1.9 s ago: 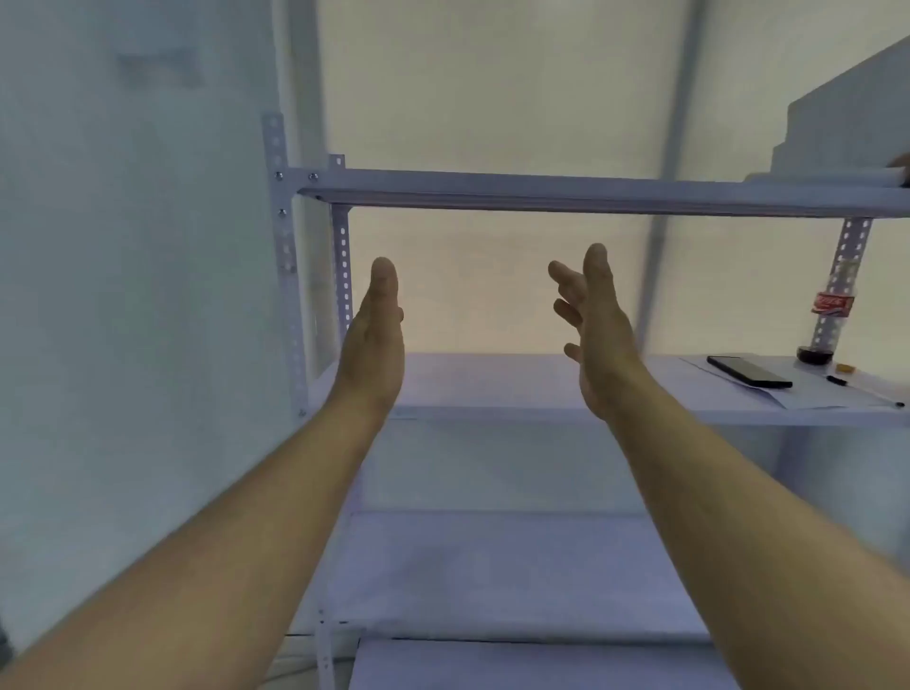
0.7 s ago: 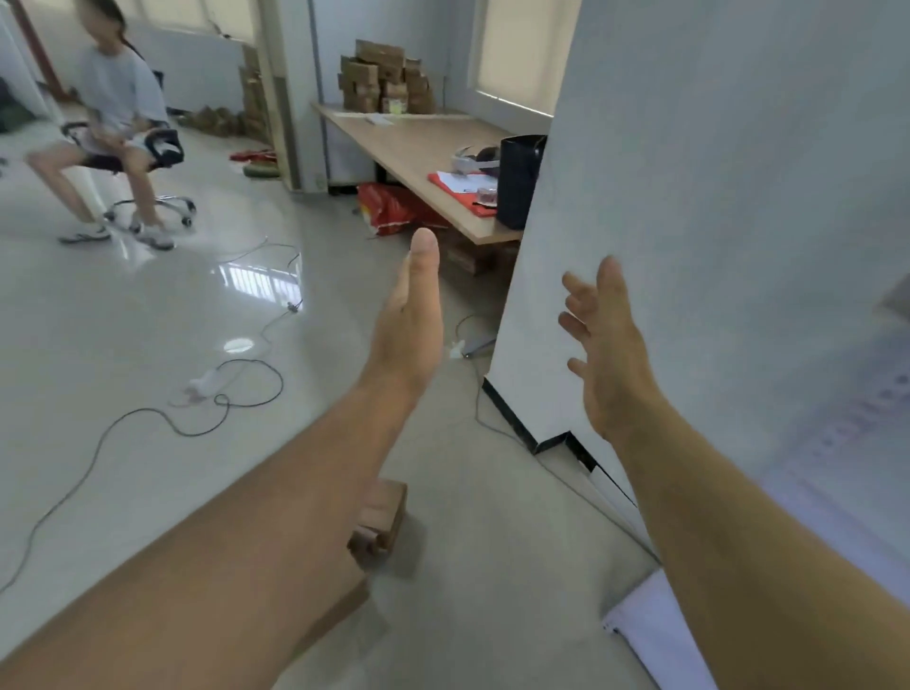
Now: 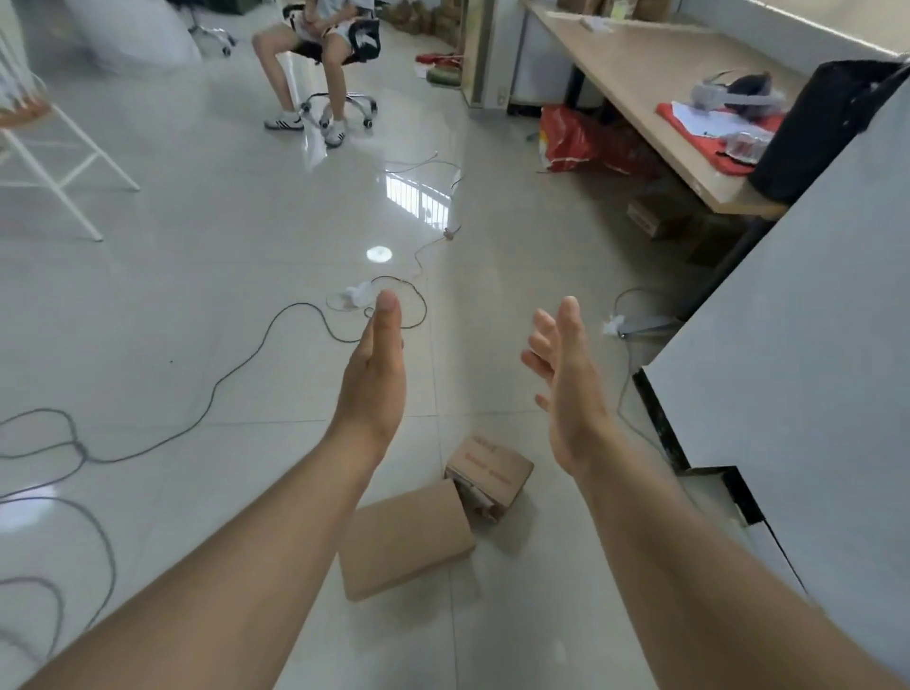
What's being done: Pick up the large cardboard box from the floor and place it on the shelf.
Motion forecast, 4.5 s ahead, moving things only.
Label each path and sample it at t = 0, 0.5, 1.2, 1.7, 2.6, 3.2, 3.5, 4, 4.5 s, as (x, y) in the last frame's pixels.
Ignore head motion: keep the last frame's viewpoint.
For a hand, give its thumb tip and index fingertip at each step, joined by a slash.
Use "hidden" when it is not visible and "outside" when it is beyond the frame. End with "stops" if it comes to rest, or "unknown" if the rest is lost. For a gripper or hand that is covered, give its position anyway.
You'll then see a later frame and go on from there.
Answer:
large cardboard box: (405, 539) (405, 539) (405, 539) (408, 545) (393, 508) (389, 494) (389, 461) (414, 380) (474, 313)
left hand: (387, 291)/(396, 287) (379, 341)/(378, 352) (377, 461)/(374, 476) (340, 496)/(329, 523) (336, 521)/(334, 527) (316, 505)/(332, 504) (310, 471)/(333, 466) (314, 388)/(342, 382) (351, 286)/(382, 295)
right hand: (563, 301)/(530, 306) (479, 332)/(463, 343) (426, 450)/(427, 470) (438, 472)/(449, 481) (440, 484)/(453, 492) (447, 468)/(452, 475) (452, 437)/(452, 445) (498, 367)/(492, 372) (594, 319)/(582, 321)

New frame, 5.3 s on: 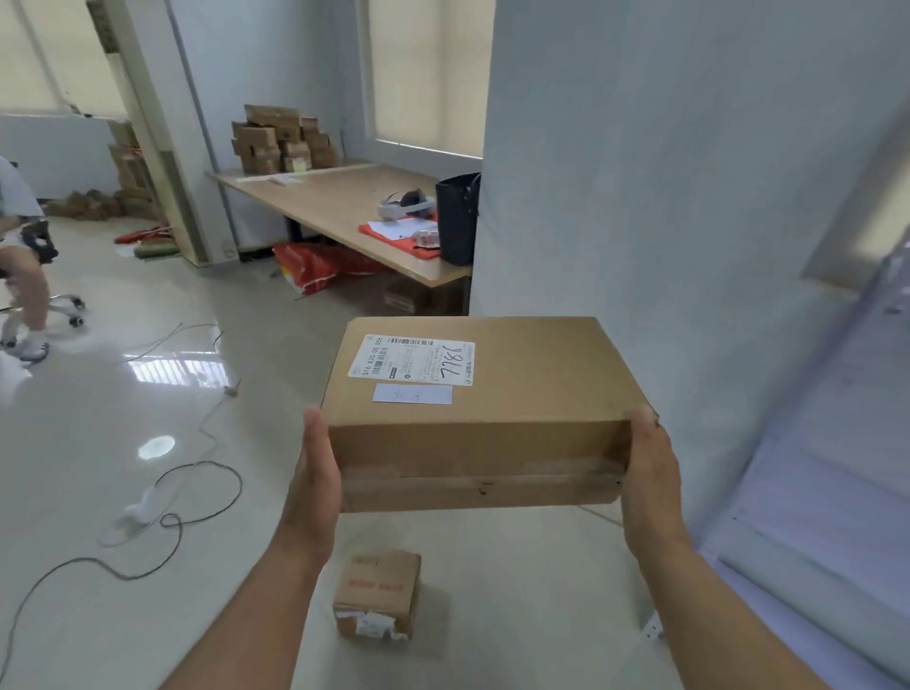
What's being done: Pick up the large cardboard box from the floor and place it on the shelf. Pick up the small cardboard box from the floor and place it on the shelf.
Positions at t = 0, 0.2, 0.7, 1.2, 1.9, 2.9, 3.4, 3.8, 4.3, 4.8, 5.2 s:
large cardboard box: (481, 413) (584, 395) (904, 406) outside outside outside outside outside outside outside hidden
left hand: (312, 406)/(369, 392) (417, 365)/(467, 361) (698, 328)/(751, 330) outside outside outside outside outside outside outside (635, 382)/(577, 374)
right hand: (650, 406)/(625, 402) (797, 403)/(753, 401) outside unknown

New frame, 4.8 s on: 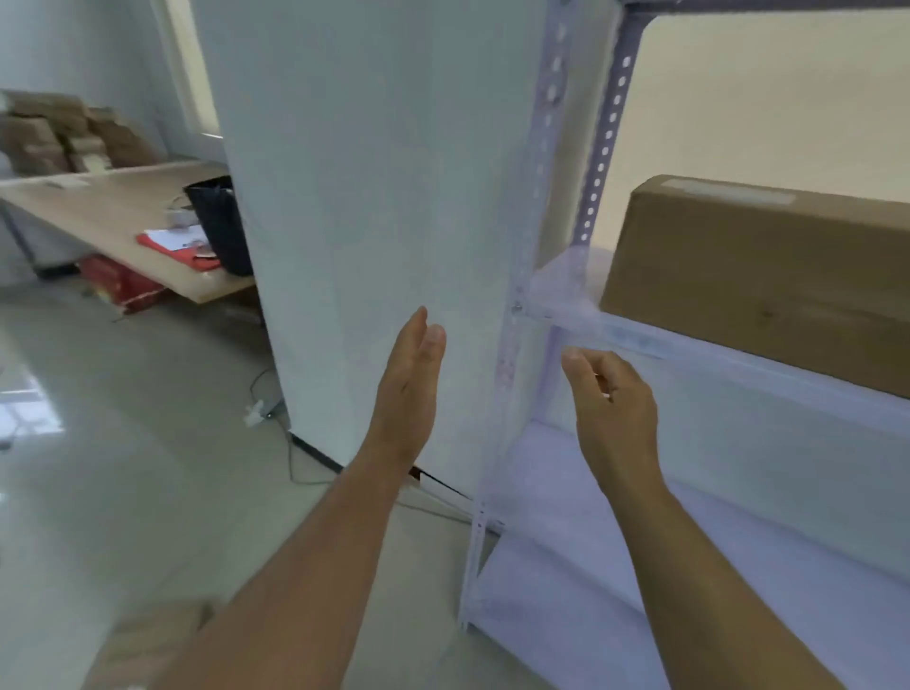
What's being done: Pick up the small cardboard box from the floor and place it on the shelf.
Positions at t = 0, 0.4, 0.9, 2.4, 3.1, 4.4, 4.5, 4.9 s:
small cardboard box with striped tape: (148, 647) (148, 647) (148, 647) (148, 647) (151, 620) (167, 617) (166, 619) (165, 629)
left hand: (438, 328)/(426, 303) (87, 450)/(96, 435) outside (115, 591)/(102, 603) (111, 609)/(117, 618) (104, 652)/(117, 633) (104, 651)/(120, 633) (113, 641)/(127, 638)
right hand: (569, 350)/(559, 359) (236, 411)/(241, 428) outside (172, 582)/(199, 595) (166, 583)/(190, 591) (188, 617)/(195, 610) (186, 617)/(194, 609) (197, 607)/(192, 623)

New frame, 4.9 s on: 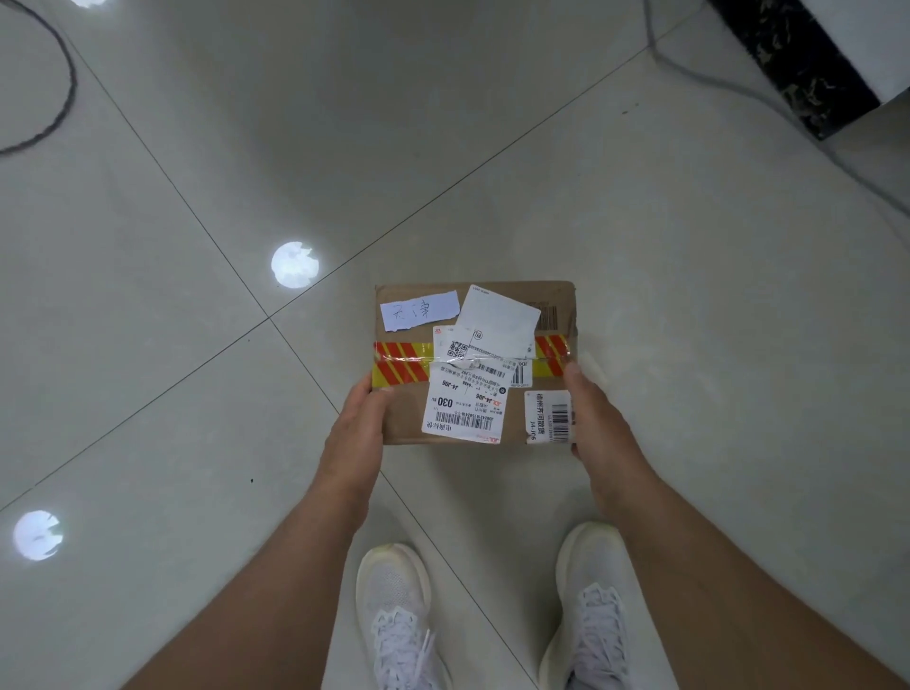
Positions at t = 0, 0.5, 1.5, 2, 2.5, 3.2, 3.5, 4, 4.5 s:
small cardboard box with striped tape: (475, 363) (498, 352) hidden hidden hidden hidden hidden hidden hidden
left hand: (390, 382)/(409, 367) (376, 367)/(437, 370) unknown
right hand: (568, 363)/(538, 377) (626, 363)/(569, 384) unknown

